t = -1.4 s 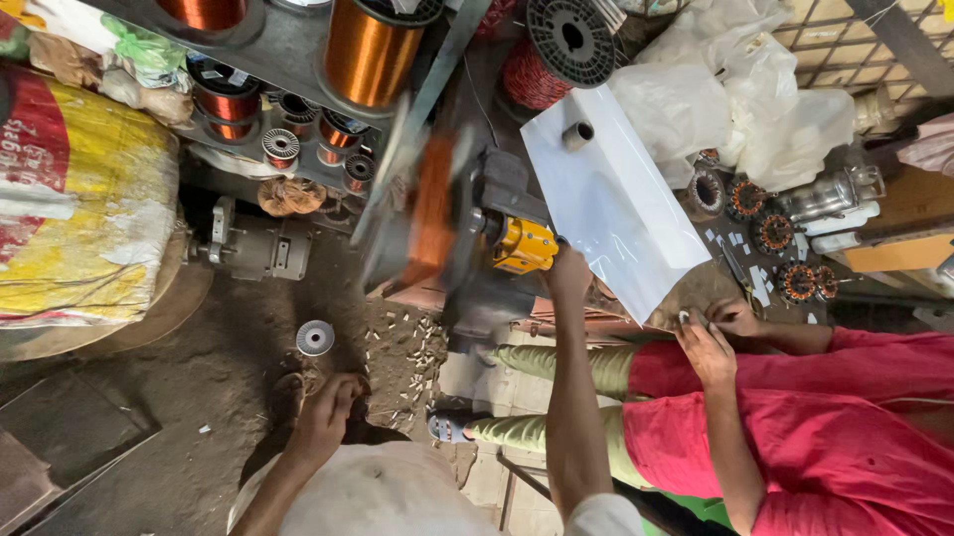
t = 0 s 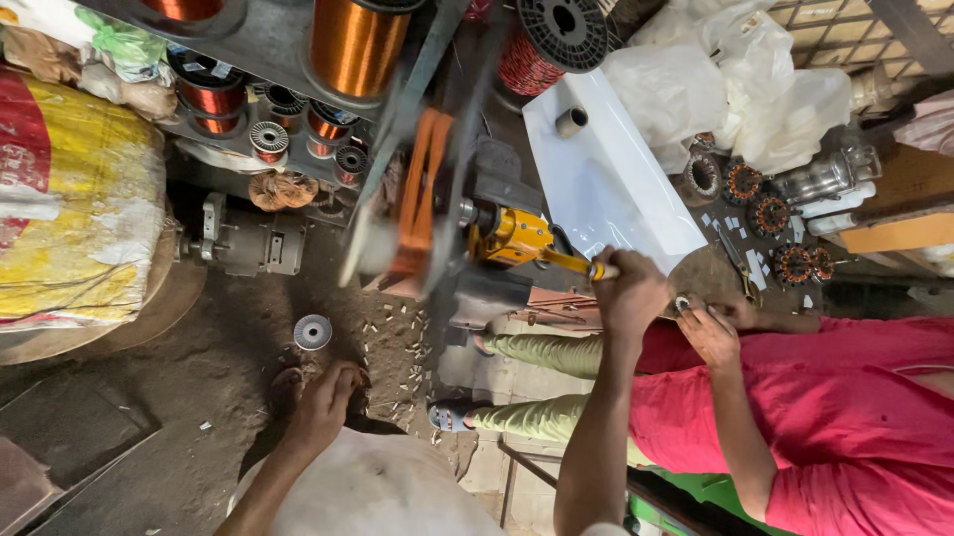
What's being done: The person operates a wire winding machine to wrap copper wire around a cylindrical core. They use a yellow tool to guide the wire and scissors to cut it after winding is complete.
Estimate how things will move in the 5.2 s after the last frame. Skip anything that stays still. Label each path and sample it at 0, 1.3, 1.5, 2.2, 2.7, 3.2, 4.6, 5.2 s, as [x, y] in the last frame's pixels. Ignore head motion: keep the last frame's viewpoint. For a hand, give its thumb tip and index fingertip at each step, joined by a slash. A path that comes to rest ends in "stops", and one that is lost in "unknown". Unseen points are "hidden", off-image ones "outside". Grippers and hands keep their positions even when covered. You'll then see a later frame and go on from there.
yellow crank handle: [578, 265] [572, 214] [556, 214] [569, 289] [569, 216] [542, 250] [576, 222] [548, 236]
winding former with copper coil: [422, 197] [429, 197] [426, 195] [422, 195] [436, 200] [421, 186] [422, 218] [422, 185]
right hand: [604, 248]/[610, 262] [581, 198]/[593, 197] [550, 213]/[557, 208] [587, 290]/[590, 292] [578, 198]/[590, 194] [534, 263]/[540, 257] [588, 185]/[592, 198] [533, 245]/[547, 244]

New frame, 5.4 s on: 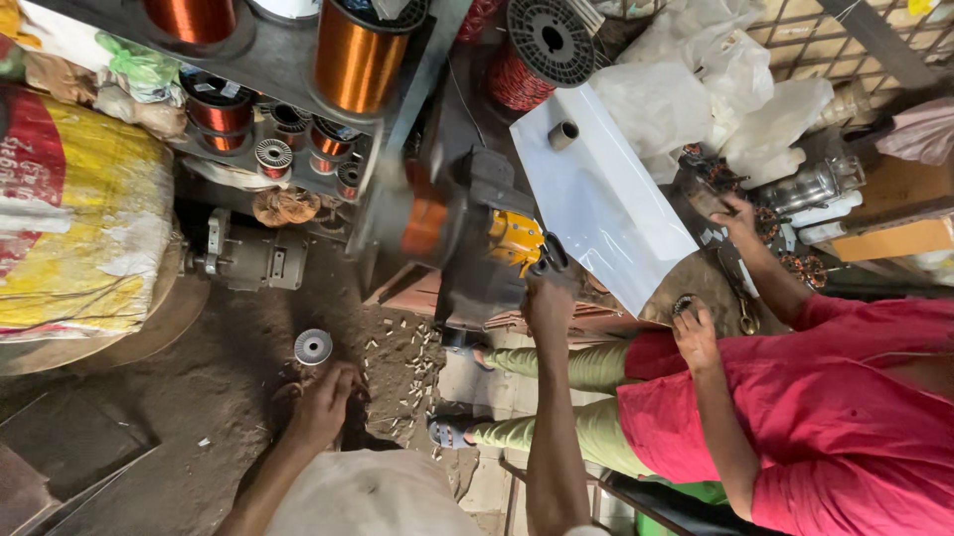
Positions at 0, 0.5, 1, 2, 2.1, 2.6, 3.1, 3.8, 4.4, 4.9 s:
yellow crank handle: [531, 264] [561, 283] [544, 228] [551, 223] [542, 233] [554, 295] [543, 257] [567, 230] [535, 299] [578, 246]
winding former with copper coil: [422, 216] [424, 209] [417, 209] [437, 210] [440, 207] [420, 214] [439, 224] [419, 207] [432, 211] [416, 218]
right hand: [529, 292]/[531, 298] [590, 264]/[594, 293] [546, 229]/[547, 218] [557, 212]/[562, 209] [540, 227]/[543, 225] [582, 286]/[582, 308] [538, 252]/[543, 251] [575, 210]/[583, 211] [541, 322]/[541, 320] [592, 226]/[599, 229]

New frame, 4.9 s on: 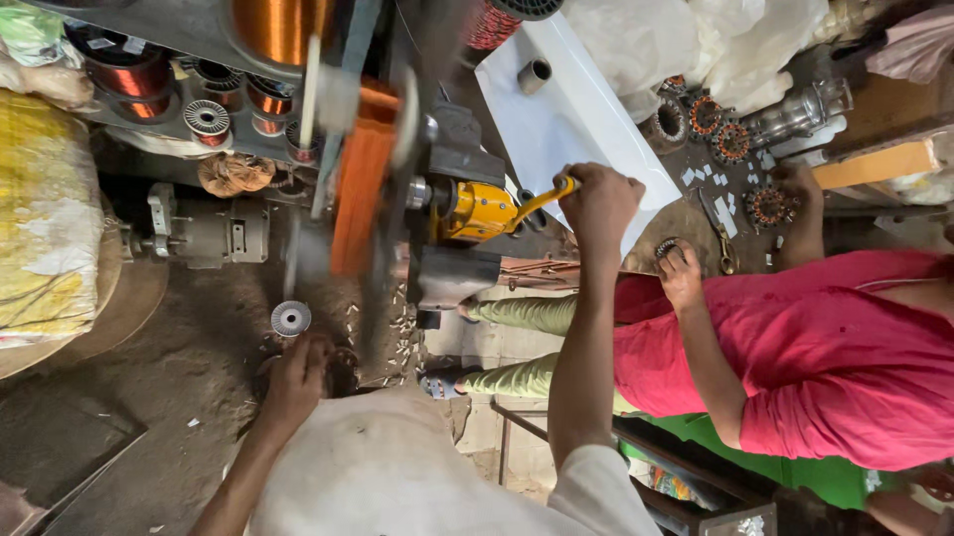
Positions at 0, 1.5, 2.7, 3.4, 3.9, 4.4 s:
yellow crank handle: [544, 198] [543, 220] [511, 210] [502, 228] [500, 219] [500, 219]
left hand: [318, 345]/[324, 344] [318, 339]/[324, 340] [325, 329]/[328, 329] [332, 338]/[334, 337] [320, 384]/[330, 369] [310, 386]/[323, 380]
right hand: [559, 174]/[567, 177] [561, 200]/[577, 225] [492, 218]/[498, 210] [511, 244]/[501, 234] [378, 356]/[392, 303] [355, 313]/[337, 286]

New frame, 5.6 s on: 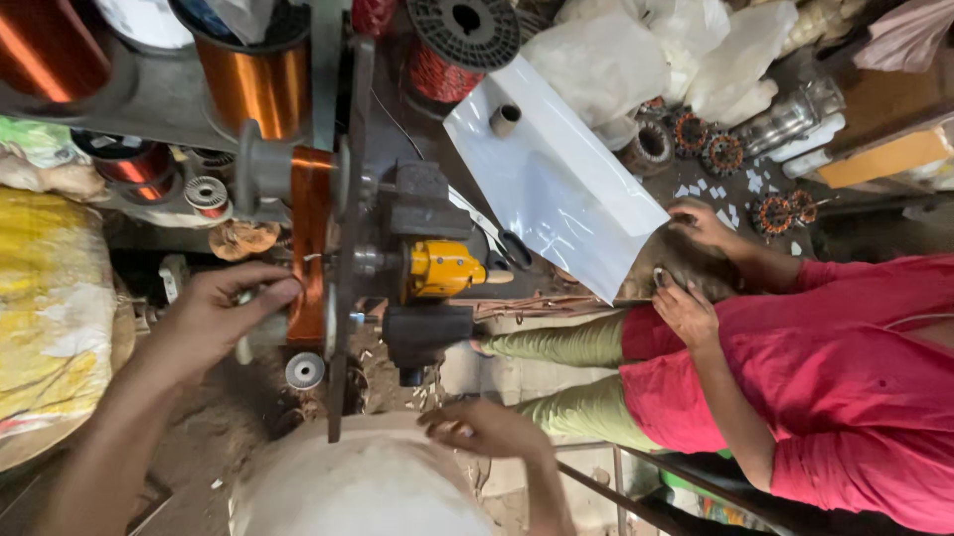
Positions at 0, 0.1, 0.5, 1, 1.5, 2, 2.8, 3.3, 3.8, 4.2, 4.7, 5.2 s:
winding former with copper coil: [310, 246] [301, 241] [281, 253] [301, 262] [343, 260] [350, 266] [343, 273] [336, 260] stops
short white tie wire: hidden hidden hidden [486, 205] [415, 209] [330, 271] [310, 277] [313, 272] [330, 266] [320, 280] [307, 277] [319, 264]
left hand: [292, 291]/[305, 280] [286, 287]/[295, 278] [267, 299]/[274, 289] [286, 295]/[287, 275] [324, 307]/[318, 259] [329, 305]/[320, 266] [296, 295]/[297, 248] [274, 303]/[274, 276] [323, 283]/[314, 259] [305, 287]/[293, 272] [278, 298]/[281, 277] [318, 301]/[305, 274]
right hand: [439, 439]/[425, 425] [499, 351]/[486, 341] [461, 241]/[459, 233] [489, 197]/[492, 188] [442, 211]/[432, 195] [364, 266]/[352, 248] [331, 281]/[318, 256] [335, 286]/[333, 258] [340, 286]/[335, 256] [341, 299]/[322, 265] [341, 292]/[321, 268] [331, 293]/[315, 268]

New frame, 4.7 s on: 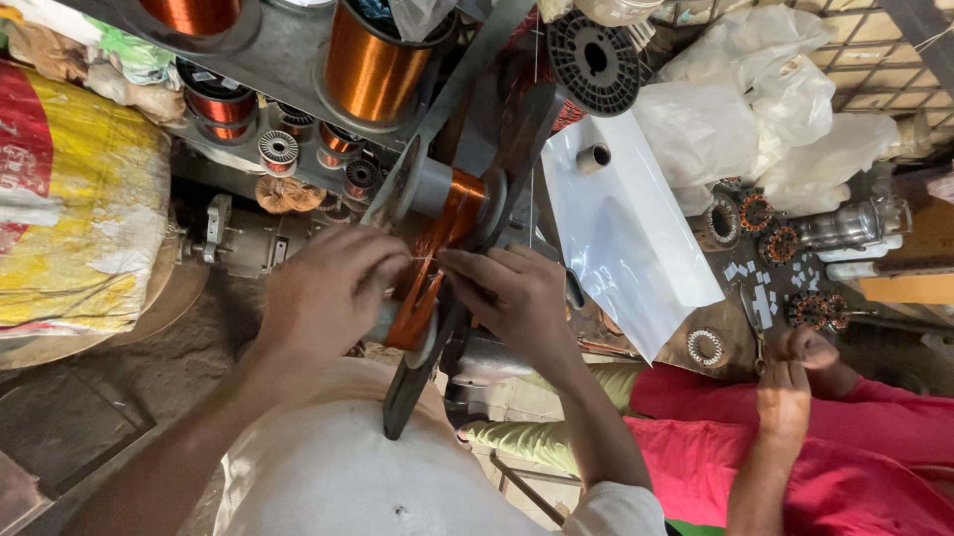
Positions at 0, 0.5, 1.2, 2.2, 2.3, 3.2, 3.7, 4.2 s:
black-handled scissors: [565, 277] [565, 277] [565, 277] [566, 253] [560, 253] [635, 400] [398, 349] [381, 325]
short white tie wire: [425, 259] [443, 251] [417, 251] [450, 243] [449, 243] [447, 247] [445, 245] [439, 252]
left hand: [393, 271]/[399, 252] [427, 282]/[424, 256] [410, 259]/[402, 245] [409, 281]/[399, 273] [406, 280]/[397, 269] [399, 276]/[395, 250] [396, 275]/[397, 251] [385, 279]/[374, 258]
right hand: [452, 279]/[444, 255] [451, 280]/[448, 256] [456, 280]/[423, 251] [572, 275]/[579, 264] [563, 272]/[572, 263] [550, 437]/[546, 434] [420, 416]/[363, 391] [354, 390]/[336, 356]

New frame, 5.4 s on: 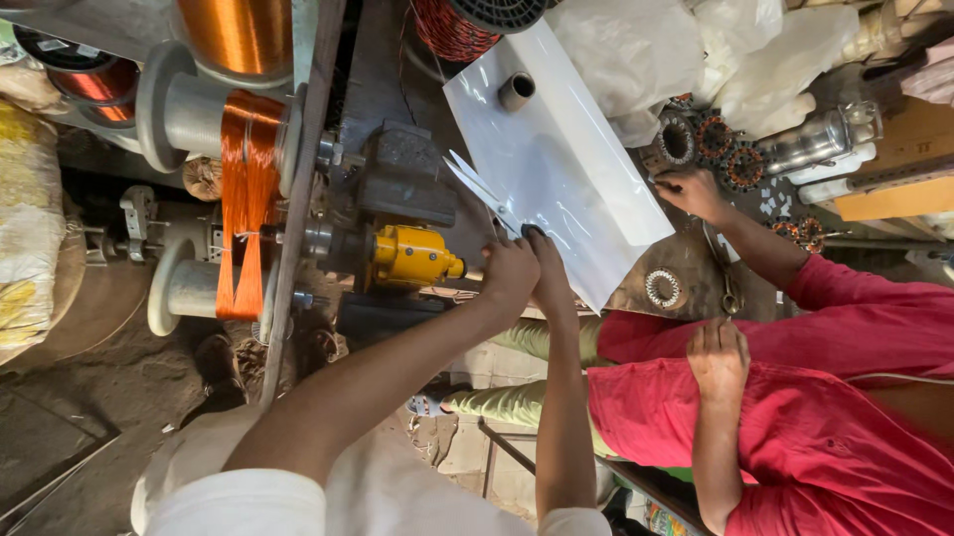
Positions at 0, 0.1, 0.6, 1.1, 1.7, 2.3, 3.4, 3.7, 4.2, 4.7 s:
yellow crank handle: [464, 271] [464, 271] [464, 271] [464, 271] [464, 271] [464, 271] [478, 311] [501, 313] [511, 215] [480, 264]
winding former with copper coil: [247, 204] [247, 204] [247, 204] [247, 204] [280, 199] [298, 203] [311, 197] [313, 198] [344, 202] [341, 171]
black-handled scissors: [499, 210] [510, 206] [503, 217] [497, 254] stops
left hand: [508, 279]/[513, 259] [516, 276]/[515, 265] [516, 326]/[524, 292] [142, 359]/[132, 300] [218, 392]/[238, 383] [221, 346]/[235, 352] [229, 386]/[233, 388] [229, 388]/[240, 387] [234, 402]/[244, 397] [235, 413]/[243, 408]
right hand: [525, 264]/[536, 232] [530, 256]/[539, 222] [519, 244]/[522, 225] [490, 343]/[478, 343] [270, 418]/[291, 356] [491, 286]/[486, 246] [489, 344]/[487, 335] [538, 294]/[535, 333] [514, 192]/[520, 191] [475, 301]/[478, 298]

